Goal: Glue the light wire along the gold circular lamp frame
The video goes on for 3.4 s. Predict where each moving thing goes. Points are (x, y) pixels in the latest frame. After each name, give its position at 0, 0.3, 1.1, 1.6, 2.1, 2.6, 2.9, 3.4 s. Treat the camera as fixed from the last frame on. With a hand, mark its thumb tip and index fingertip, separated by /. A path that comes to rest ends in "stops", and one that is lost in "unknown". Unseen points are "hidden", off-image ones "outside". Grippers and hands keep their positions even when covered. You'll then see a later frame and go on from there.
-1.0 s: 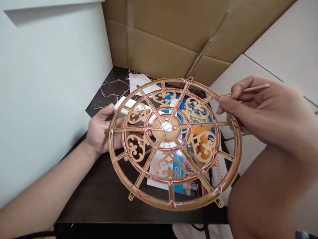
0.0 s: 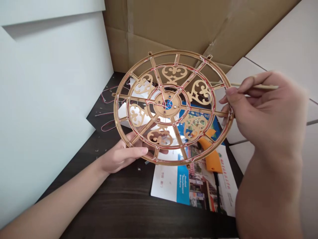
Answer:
thin wooden stick: (246, 86) (252, 83) (270, 73) (287, 67) (280, 71) (279, 68) (276, 70) (261, 77)
left hand: (150, 149)/(160, 121) (152, 148)/(163, 133) (148, 144)/(161, 142) (150, 144)/(157, 143) (152, 143)/(158, 141) (152, 142)/(159, 140) (148, 143)/(156, 141) (151, 142)/(158, 142)
right hand: (226, 94)/(239, 93) (228, 94)/(240, 92) (243, 89)/(256, 88) (255, 88)/(267, 94) (248, 92)/(259, 93) (253, 89)/(258, 91) (254, 91)/(256, 96) (247, 94)/(249, 96)

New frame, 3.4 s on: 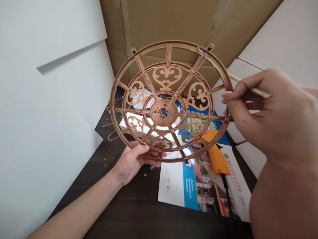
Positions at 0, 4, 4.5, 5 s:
thin wooden stick: (241, 82) hidden hidden outside
left hand: (153, 147)/(160, 147) (159, 152)/(163, 143) (158, 146)/(161, 144) (151, 145)/(155, 143)

